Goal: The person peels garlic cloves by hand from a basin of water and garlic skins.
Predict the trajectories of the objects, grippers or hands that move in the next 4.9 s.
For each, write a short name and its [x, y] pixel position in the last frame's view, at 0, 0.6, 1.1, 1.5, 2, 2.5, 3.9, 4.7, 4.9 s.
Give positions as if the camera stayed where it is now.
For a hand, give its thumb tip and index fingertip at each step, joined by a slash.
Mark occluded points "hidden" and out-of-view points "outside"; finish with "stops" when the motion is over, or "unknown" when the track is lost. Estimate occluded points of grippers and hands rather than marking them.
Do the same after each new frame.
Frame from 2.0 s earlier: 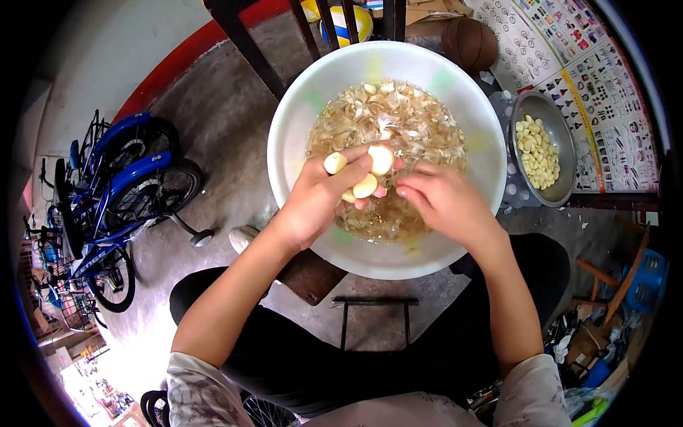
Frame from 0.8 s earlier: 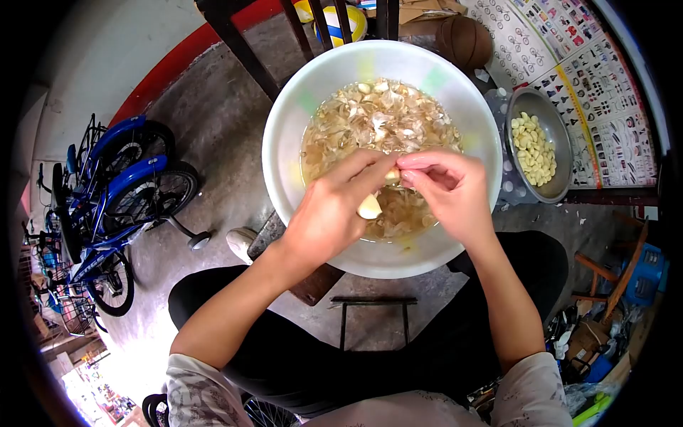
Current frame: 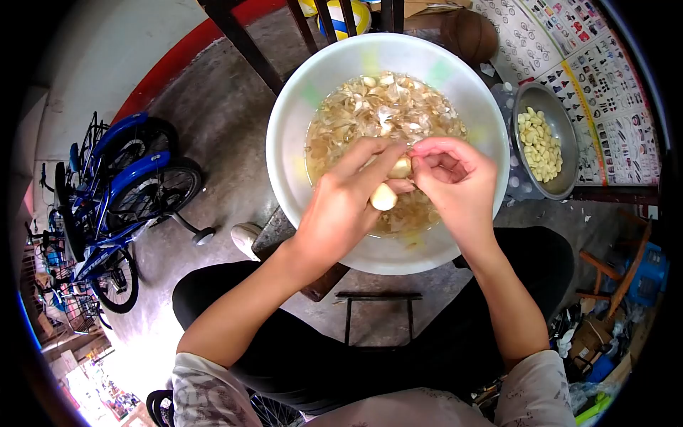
handful of peeled garlic cloves: [384, 195] [348, 163] [362, 186] [367, 197] [346, 171] [329, 159] [369, 175] [353, 158] [369, 165]
plump garlic clove: [400, 167] [358, 132] [379, 151] [392, 177] [361, 148] [338, 142] hidden hidden hidden
left hand: [387, 186]/[404, 149] [347, 126]/[365, 121] [387, 155]/[392, 140] [392, 166]/[401, 170] [350, 133]/[371, 143] [325, 130]/[343, 126] [377, 186]/[370, 161] [374, 159]/[362, 136] [386, 170]/[382, 144]
right hand: [413, 163]/[414, 148] [405, 177]/[403, 168] [415, 169]/[400, 153] [412, 173]/[406, 161] [403, 183]/[410, 178] [401, 210]/[390, 202] [391, 175]/[377, 171] [410, 189]/[409, 182] [403, 156]/[387, 157]

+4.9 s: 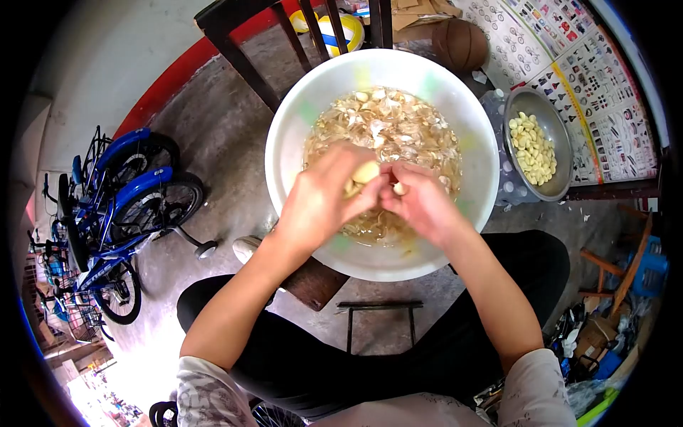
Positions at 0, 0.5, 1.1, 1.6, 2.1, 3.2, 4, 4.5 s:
handful of peeled garlic cloves: [360, 177] [374, 191] [392, 208] [489, 144] [541, 165] hidden hidden hidden
left hand: [376, 182]/[371, 157] [392, 212]/[400, 196] [410, 224]/[415, 169] [351, 129]/[352, 126] [359, 234]/[366, 215] [356, 198]/[357, 183] [369, 173]/[371, 169] [342, 189]/[334, 184]
right hand: [393, 167]/[379, 170] [401, 162]/[363, 156] [398, 170]/[368, 168] [492, 110]/[482, 115] [537, 149]/[545, 141] [394, 234]/[387, 218] [377, 161]/[369, 151] [374, 210]/[371, 200]

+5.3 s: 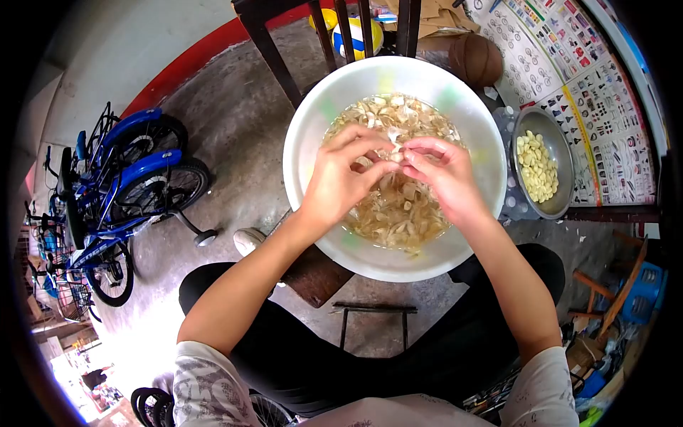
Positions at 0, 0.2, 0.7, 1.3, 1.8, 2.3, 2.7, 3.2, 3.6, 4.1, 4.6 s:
slender garlic clove: [396, 156] [393, 154] [387, 156] [376, 135] [389, 150] [392, 153] [395, 155] [388, 137] [383, 139] [390, 142] [389, 154]
left hand: [395, 167]/[392, 139] [386, 160]/[386, 144] [386, 166]/[392, 148] [374, 138]/[384, 124] [391, 155]/[391, 143] [392, 163]/[390, 151] [390, 165]/[391, 154] [387, 146]/[389, 128] [381, 143]/[381, 130] [395, 154]/[392, 138] [392, 163]/[394, 141]
right hand: [408, 154]/[402, 145] [406, 155]/[400, 146] [396, 168]/[400, 183] [397, 165]/[394, 166] [407, 158]/[401, 148] [408, 160]/[400, 155] [406, 159]/[407, 157] [408, 147]/[406, 142] [403, 151]/[399, 141] [402, 149]/[396, 133] [399, 155]/[395, 142]

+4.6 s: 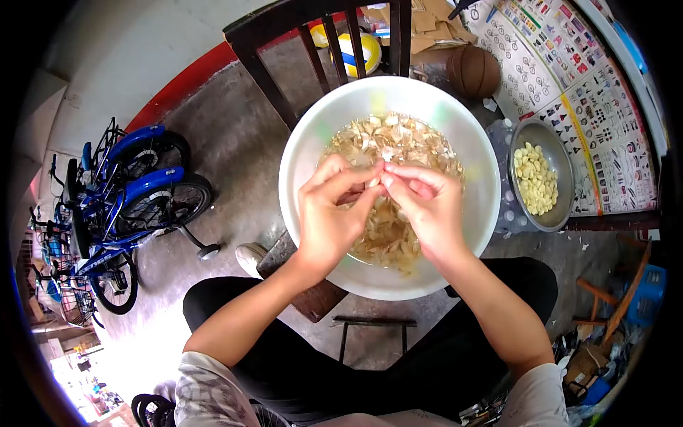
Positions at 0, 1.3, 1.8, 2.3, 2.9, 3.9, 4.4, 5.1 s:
slender garlic clove: [376, 179] [375, 154] [378, 165] [375, 154] [373, 163] [375, 176] [383, 173] [370, 167]
left hand: [379, 188]/[380, 166] [377, 169]/[377, 142] [385, 181]/[377, 152] [378, 170]/[371, 142] [386, 177]/[371, 157] [382, 188]/[372, 176] [385, 183]/[378, 169] [355, 164]/[358, 152]
right hand: [385, 181]/[382, 168] [380, 164]/[380, 151] [384, 163]/[383, 154] [388, 157]/[390, 151] [385, 160]/[386, 153] [384, 177]/[387, 169] [392, 175]/[395, 170] [385, 185]/[393, 180]

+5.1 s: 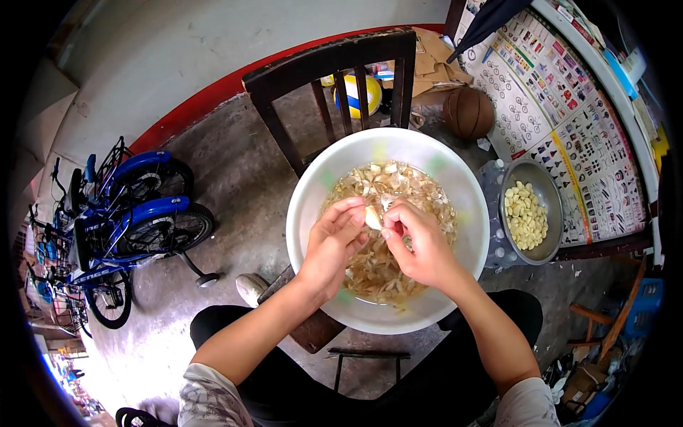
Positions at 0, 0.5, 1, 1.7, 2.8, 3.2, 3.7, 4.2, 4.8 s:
left hand: [359, 214]/[361, 202] [377, 228]/[369, 207] [380, 231]/[374, 214] [347, 207]/[352, 196] [378, 221]/[373, 200] [383, 227]/[375, 205] [380, 232]/[379, 211] [376, 231]/[376, 202] [370, 240]/[383, 217]
right hand: [385, 234]/[392, 230] [386, 223]/[385, 216] [386, 226]/[388, 220] [382, 232]/[386, 231] [390, 220]/[386, 206] [388, 218]/[386, 211] [385, 224]/[382, 219] [388, 224]/[382, 216] [386, 231]/[388, 227]

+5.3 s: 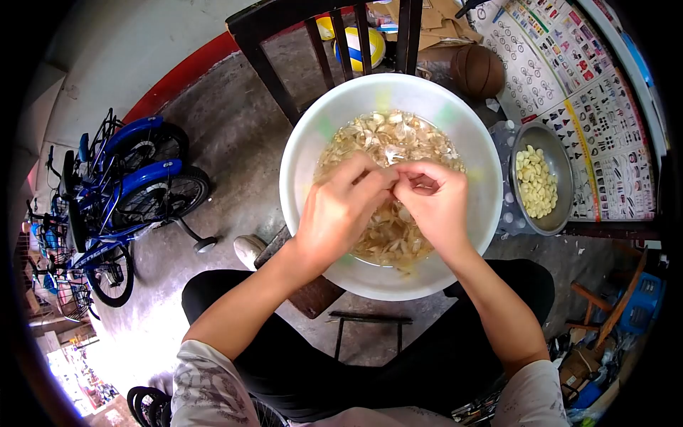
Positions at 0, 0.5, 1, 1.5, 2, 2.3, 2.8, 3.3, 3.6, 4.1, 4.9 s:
slender garlic clove: hidden [385, 168] [384, 168] [386, 173] [384, 170] [371, 157] [382, 157] [396, 169] [392, 171] [394, 167] [366, 144]
left hand: [382, 195]/[393, 176] [384, 181]/[379, 172] [381, 179]/[382, 173] [375, 195]/[383, 186] [394, 178]/[389, 156] [363, 152]/[372, 142] [390, 170]/[385, 150] [381, 179]/[386, 174] [378, 186]/[386, 179] [385, 178]/[387, 175] [356, 138]/[361, 131]
right hand: [397, 178]/[394, 172] [391, 175]/[388, 164] [397, 170]/[394, 162] [398, 170]/[393, 169] [402, 172]/[402, 168] [390, 185]/[391, 180] [401, 170]/[396, 153] [407, 167]/[400, 160] [407, 170]/[400, 163] [406, 171]/[407, 149] [401, 216]/[392, 207]

